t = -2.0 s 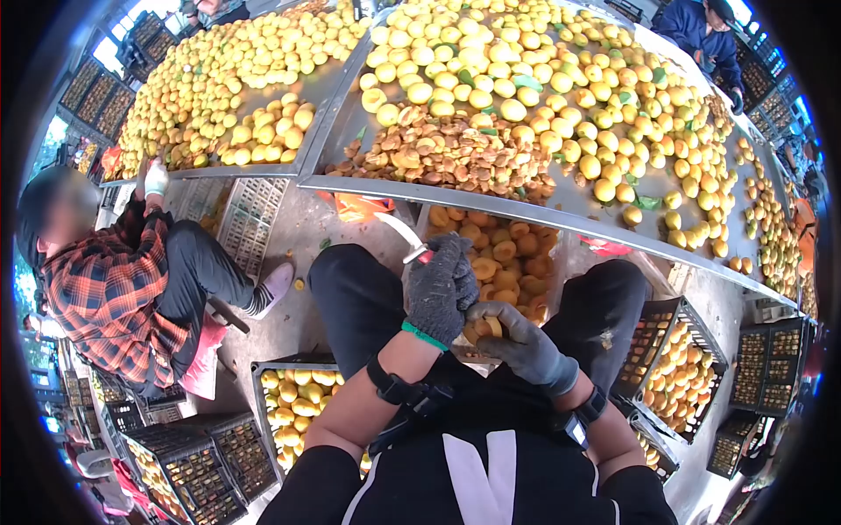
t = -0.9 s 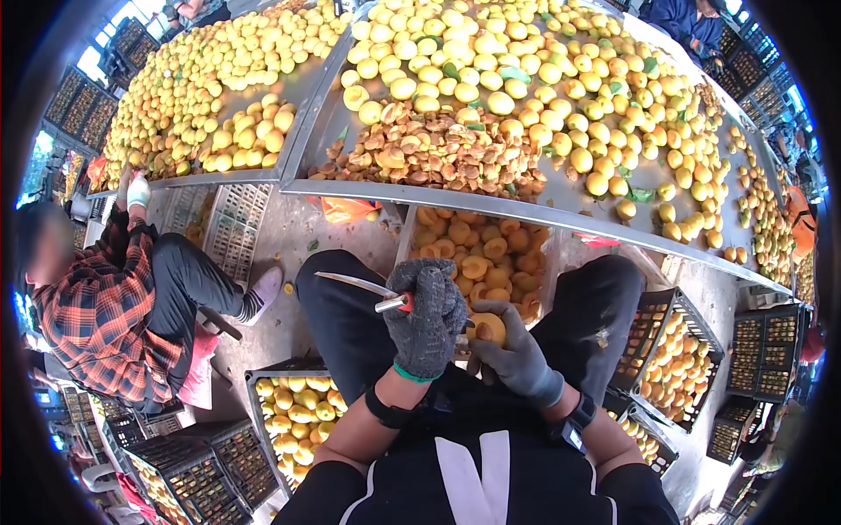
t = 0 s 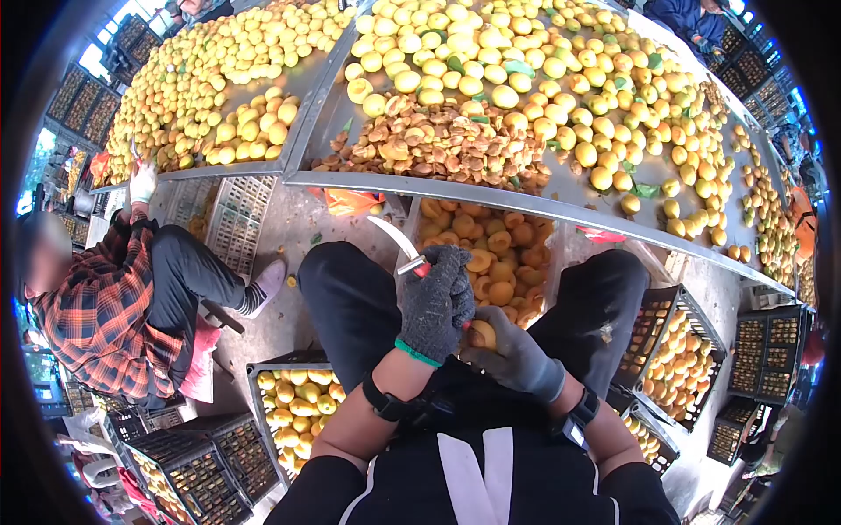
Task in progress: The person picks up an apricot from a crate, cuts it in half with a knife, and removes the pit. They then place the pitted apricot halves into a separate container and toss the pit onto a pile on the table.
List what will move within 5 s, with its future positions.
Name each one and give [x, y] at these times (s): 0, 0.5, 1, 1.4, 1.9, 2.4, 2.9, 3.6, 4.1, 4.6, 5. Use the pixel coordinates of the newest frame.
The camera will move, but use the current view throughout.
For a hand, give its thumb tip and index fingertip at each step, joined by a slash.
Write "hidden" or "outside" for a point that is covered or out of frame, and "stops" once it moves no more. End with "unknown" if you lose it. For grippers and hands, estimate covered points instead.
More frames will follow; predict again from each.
curved knife with red handle: [419, 265] [441, 251] [428, 250] [365, 235] [377, 239] [368, 243] [377, 237] [416, 236] [429, 244] [430, 239] [483, 277]
orange apricot half: [481, 336] [480, 323] [482, 315] [495, 286] hidden hidden hidden hidden hidden hidden hidden
yellow-green apricot: [519, 81] [519, 81] [519, 81] [519, 81] [519, 81] [519, 81] [519, 81] [519, 81] [519, 84] [518, 162] [504, 284]
left hand: [458, 257]/[463, 258] [482, 241]/[479, 240] [474, 245]/[477, 242] [383, 219]/[390, 226] [395, 227]/[411, 230] [387, 228]/[397, 235] [397, 224]/[400, 237] [427, 224]/[428, 227] [427, 232]/[437, 232] [447, 234]/[446, 239] [484, 285]/[476, 274]
right hand: [467, 353]/[468, 322] [475, 327]/[460, 314] [488, 305]/[472, 289] [497, 311]/[485, 271] [512, 260]/[509, 248] [488, 254]/[477, 255] [475, 115]/[464, 110] [516, 79]/[517, 64] [519, 85]/[516, 64] [531, 142]/[513, 123] [508, 261]/[492, 257]

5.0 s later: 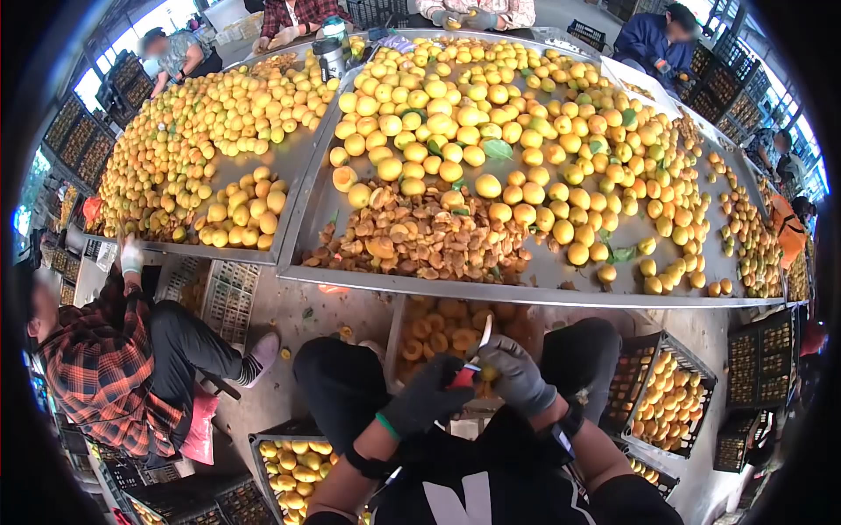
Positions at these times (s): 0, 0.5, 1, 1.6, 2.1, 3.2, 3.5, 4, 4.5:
curved knife with red handle: [467, 373] [482, 390] [484, 402] [494, 400] [483, 407] [469, 414] [474, 413] [467, 427] [468, 428]
yellow-green apricot: [488, 369] [508, 383] [505, 400] [516, 397] [507, 409] [536, 392] [510, 405] [527, 400] [518, 408]
left hand: [468, 381]/[461, 369] [478, 404]/[492, 403] [488, 416]/[478, 392] [489, 416]/[486, 392] [487, 433]/[476, 397] [478, 437]/[471, 415] [483, 433]/[480, 417] [480, 443]/[464, 422] [473, 439]/[463, 417]
right hand: [489, 354]/[475, 349] [529, 376]/[501, 372] [517, 404]/[500, 376] [507, 409]/[529, 380] [494, 432]/[513, 395] [526, 423]/[534, 381] [500, 436]/[502, 395] [520, 431]/[523, 384] [507, 439]/[518, 395]

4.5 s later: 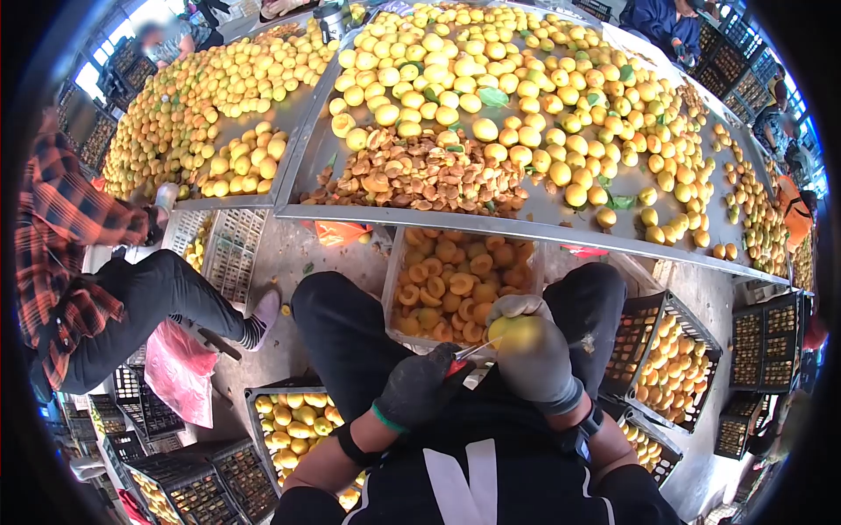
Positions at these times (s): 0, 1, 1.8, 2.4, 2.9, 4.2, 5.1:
curved knife with red handle: [460, 361] [455, 345] [466, 328] [462, 323] [471, 339] [470, 337] [445, 340]
yellow-green apricot: [513, 335] [495, 319] [493, 297] [483, 303] [493, 312] [477, 335] [465, 327]
left hand: [466, 374]/[455, 349] [470, 351]/[458, 328] [476, 338]/[461, 310] [452, 330]/[453, 305] [475, 340]/[475, 288] [481, 369]/[483, 301] [478, 345]/[459, 286]
right hand: [498, 360]/[510, 311] [483, 338]/[490, 296] [481, 317]/[487, 279] [495, 297]/[467, 290] [492, 322]/[484, 297] [486, 318]/[458, 313] [453, 336]/[462, 301]

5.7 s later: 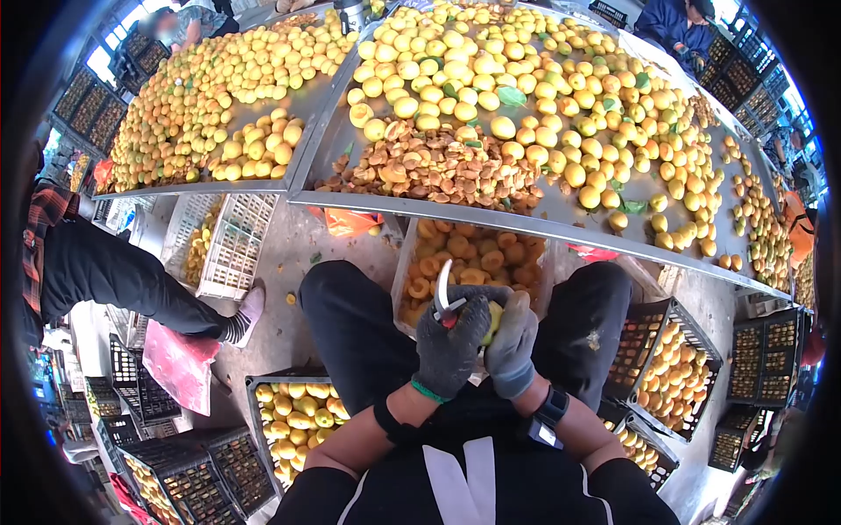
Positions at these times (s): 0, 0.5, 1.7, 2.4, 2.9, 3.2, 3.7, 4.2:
curved knife with red handle: [447, 312] [447, 285] [466, 298] [447, 287] [430, 274] [442, 267] [432, 264] [425, 265]
yellow-green apricot: [489, 320] [479, 315] [478, 308] [482, 294] [470, 289] [472, 281] [500, 318] [469, 353]
left hand: [491, 311]/[489, 294] [475, 280]/[476, 266] [496, 317]/[474, 266] [486, 298]/[464, 266] [460, 270]/[458, 263] [460, 261]/[465, 262] [460, 259]/[467, 249] [451, 263]/[460, 249]
right hand: [515, 292]/[477, 300] [490, 275]/[470, 278] [476, 300]/[475, 285] [494, 281]/[484, 277] [495, 288]/[483, 282] [496, 277]/[488, 257] [508, 291]/[489, 295] [461, 344]/[451, 335]

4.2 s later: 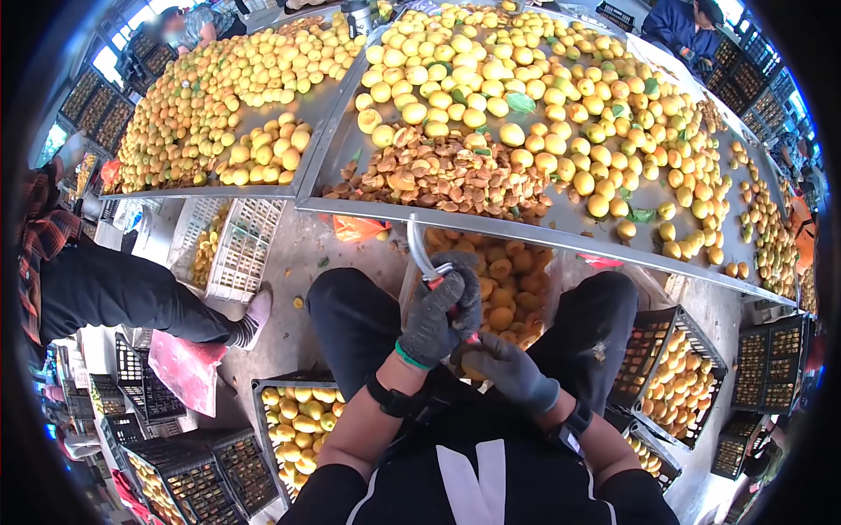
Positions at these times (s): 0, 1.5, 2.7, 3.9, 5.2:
curved knife with red handle: [434, 277] [433, 285] [411, 309] [429, 325] [411, 283]
yellow-green apricot: [476, 364] [494, 375] [506, 359] [480, 387] [490, 344]
left hand: [459, 276]/[468, 262] [452, 272]/[458, 268] [437, 309]/[447, 307] [460, 328]/[457, 325] [399, 256]/[414, 272]
right hand: [468, 355]/[458, 346] [481, 351]/[471, 353] [481, 368]/[488, 341] [474, 381]/[473, 364] [500, 339]/[481, 322]

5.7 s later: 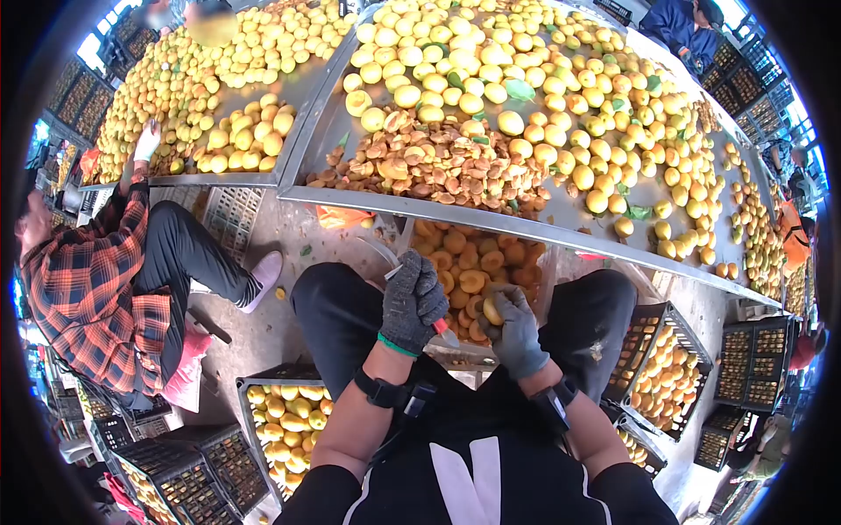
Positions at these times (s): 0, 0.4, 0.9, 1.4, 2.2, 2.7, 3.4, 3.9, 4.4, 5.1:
curved knife with red handle: [402, 272] [399, 271] [399, 277] [388, 275] [400, 264] [405, 267] [434, 265] [468, 290] [473, 330] [480, 350]
yellow-green apricot: [495, 308] [488, 286] [488, 286] [488, 286] hidden hidden hidden hidden hidden hidden
yellow-orange apricot: [553, 134] [553, 134] [553, 134] [553, 134] [553, 134] [553, 134] [565, 133] [509, 296] [511, 330] [510, 352]
left hand: [407, 255]/[424, 272] [408, 257]/[423, 271] [402, 260]/[416, 271] [390, 257]/[405, 264] [409, 251]/[420, 268] [416, 260]/[419, 269] [450, 264]/[448, 267] [478, 297]/[465, 284] [484, 350]/[478, 334] [476, 361]/[474, 334]
right hand: [498, 293]/[491, 289] [491, 288]/[477, 294] [487, 308]/[489, 293] [498, 291]/[501, 280] [486, 272]/[483, 267] [548, 147]/[546, 134] [560, 140]/[570, 122] [517, 273]/[499, 257] [529, 317]/[506, 312] [512, 364]/[505, 334]

